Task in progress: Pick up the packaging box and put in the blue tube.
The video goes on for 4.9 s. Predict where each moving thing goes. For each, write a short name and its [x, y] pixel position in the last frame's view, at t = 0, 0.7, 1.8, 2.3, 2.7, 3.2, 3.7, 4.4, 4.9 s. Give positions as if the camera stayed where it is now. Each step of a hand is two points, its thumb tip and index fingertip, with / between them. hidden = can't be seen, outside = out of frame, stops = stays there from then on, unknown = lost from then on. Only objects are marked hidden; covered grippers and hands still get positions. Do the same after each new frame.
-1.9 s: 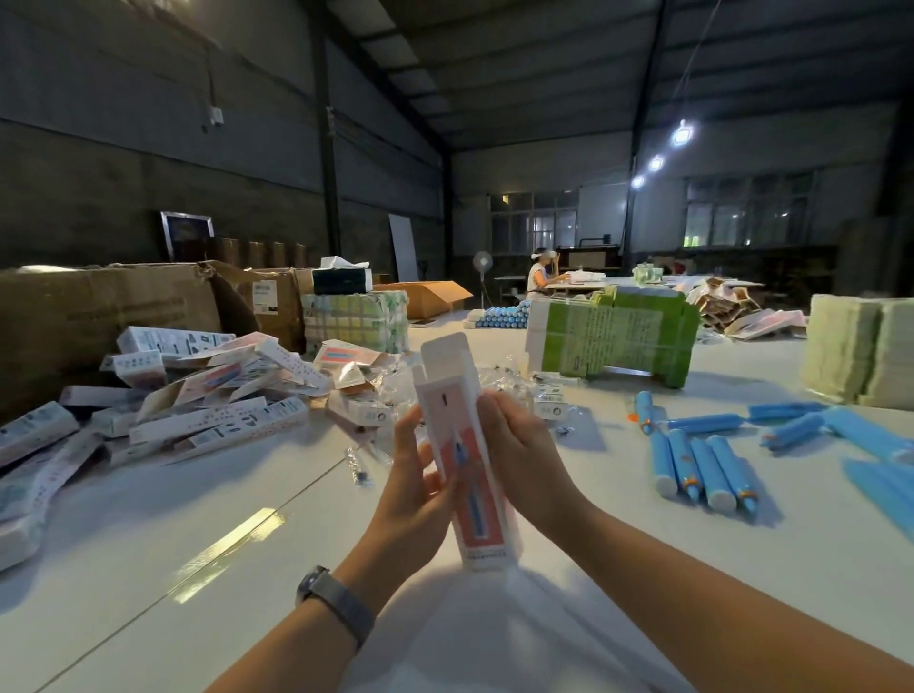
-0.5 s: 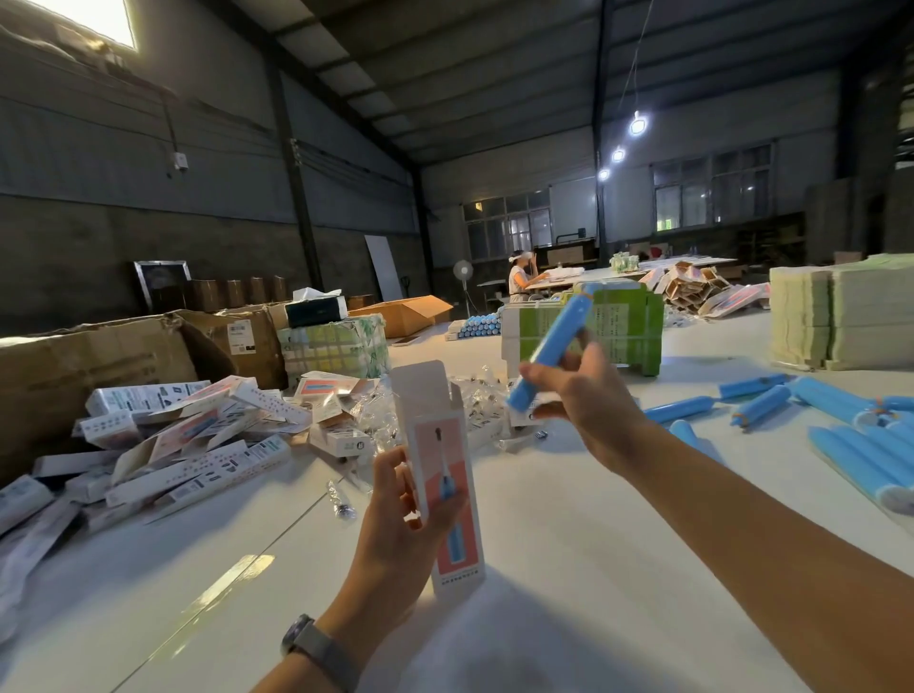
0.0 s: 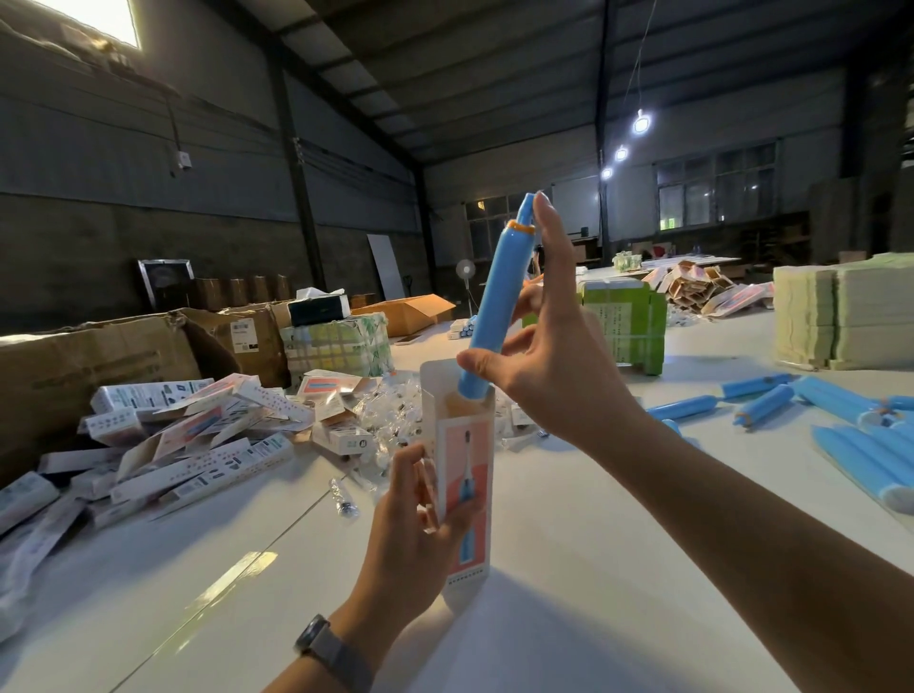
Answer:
white and pink toothbrush box: [461, 479] [459, 481] [338, 439] [366, 451] [391, 463] [395, 467] [407, 464] [419, 483] [417, 484]
blue tube with orange ring: [498, 300] [470, 376] hidden hidden hidden hidden hidden hidden hidden
brush head in clear wrapper: hidden hidden hidden hidden [485, 341] [429, 344] hidden hidden hidden
left hand: [476, 491]/[451, 449] [468, 489]/[453, 454] [357, 464]/[319, 446] [384, 464]/[349, 447] [409, 473]/[370, 441] [416, 470]/[381, 443] [429, 471]/[398, 438] [404, 451]/[400, 412] [394, 448]/[380, 399]
right hand: [453, 358]/[537, 204] [442, 374]/[461, 316] [401, 484]/[392, 453] [448, 467]/[439, 455] [461, 377]/[479, 296] [410, 355]/[431, 298] [402, 397]/[413, 392] [416, 422]/[430, 376] [410, 426]/[421, 383]

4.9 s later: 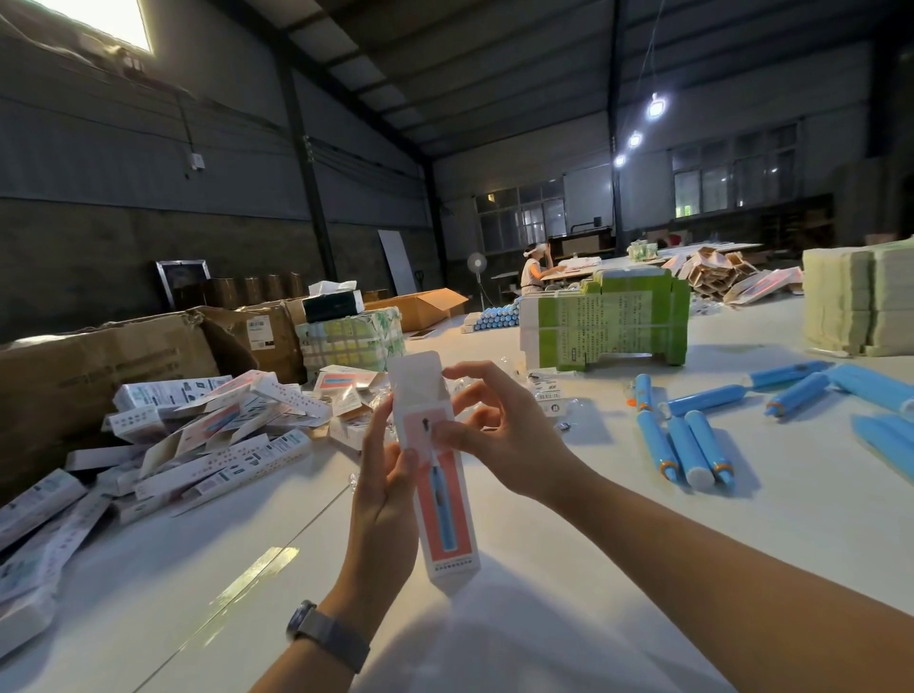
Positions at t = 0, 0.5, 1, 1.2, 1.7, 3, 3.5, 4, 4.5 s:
white and pink toothbrush box: [438, 479] [437, 482] [432, 485] [433, 488] [438, 492] [435, 495] stops
right hand: [430, 419]/[440, 375] [432, 418]/[429, 388] [421, 424]/[430, 406] [421, 420]/[438, 382] [430, 408]/[431, 398] [423, 394]/[418, 397] [421, 393]/[414, 398] [431, 391]/[424, 407] [416, 403]/[398, 409]

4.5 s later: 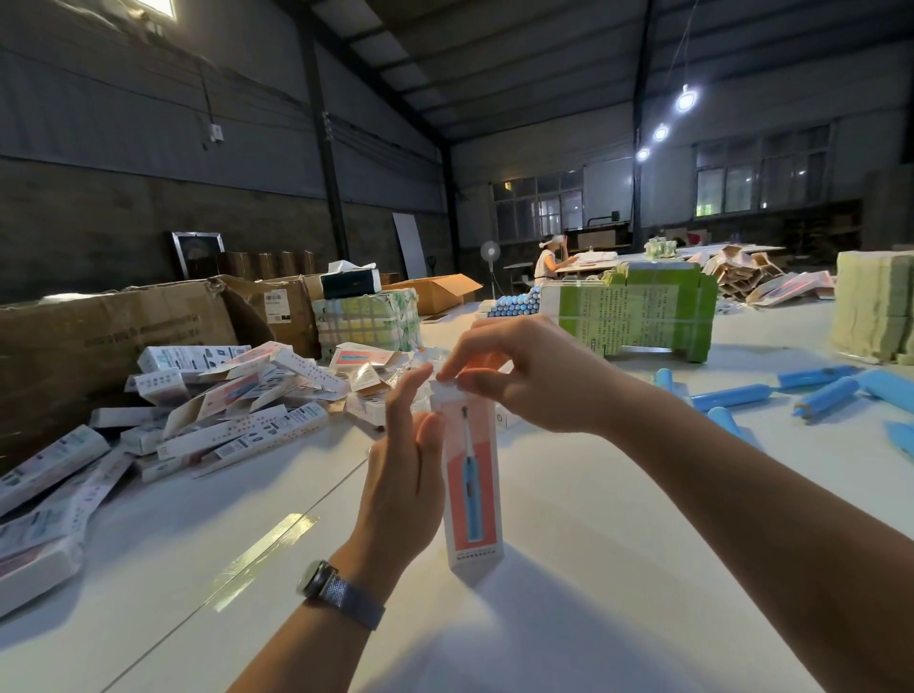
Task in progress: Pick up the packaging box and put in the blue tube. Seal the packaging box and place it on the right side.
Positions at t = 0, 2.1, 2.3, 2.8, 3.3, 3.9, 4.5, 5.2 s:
white and pink toothbrush box: [366, 409] hidden hidden hidden hidden [374, 423] [401, 388] [508, 364]

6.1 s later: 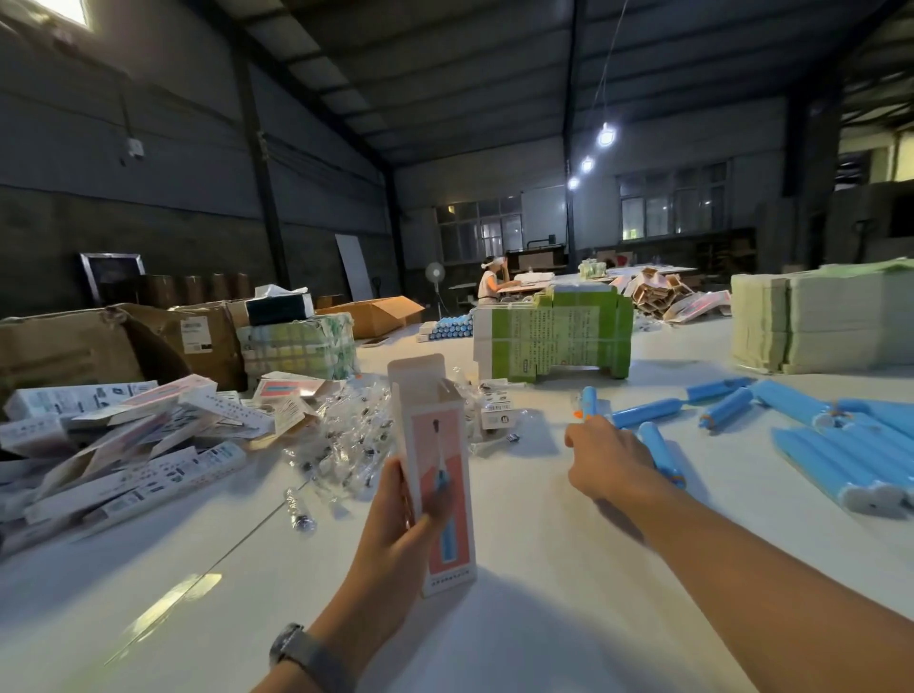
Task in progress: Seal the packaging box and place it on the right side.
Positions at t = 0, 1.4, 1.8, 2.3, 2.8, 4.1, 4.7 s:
white and pink toothbrush box: [436, 479] [429, 472] [429, 474] [426, 473] [418, 473] [298, 447] [372, 458]
blue tube with orange ring: hidden [484, 311] [462, 320] [451, 344] [413, 401] hidden hidden
left hand: [449, 491]/[446, 456] [436, 485]/[430, 463] [434, 482]/[428, 471] [433, 482]/[429, 468] [427, 483]/[420, 467] [318, 450]/[289, 447] [386, 469]/[371, 454]
right hand: [583, 461]/[570, 441] [443, 321]/[454, 353] [415, 354]/[471, 254] [437, 327]/[467, 263] [422, 365]/[404, 370] [339, 453]/[338, 442] [390, 320]/[407, 305]

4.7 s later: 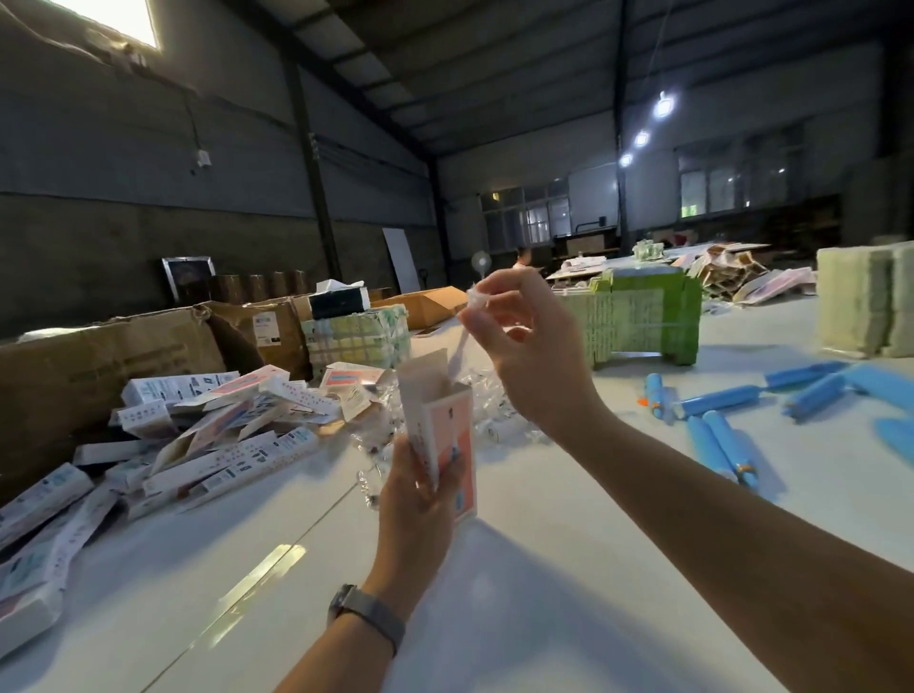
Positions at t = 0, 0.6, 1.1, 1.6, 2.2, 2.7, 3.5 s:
white and pink toothbrush box: [443, 443] [446, 446] [453, 448] [447, 467] [449, 476] stops
left hand: [456, 453]/[442, 438] [457, 454]/[444, 442] [462, 452]/[459, 430] [424, 419]/[407, 375] [421, 414]/[421, 380] [424, 419]/[413, 384] [433, 421]/[427, 380]
right hand: [462, 309]/[478, 294] [445, 359]/[451, 342] [452, 392]/[445, 347] [437, 399]/[447, 370] [442, 411]/[448, 392] [446, 404]/[443, 392] [445, 386]/[441, 391]

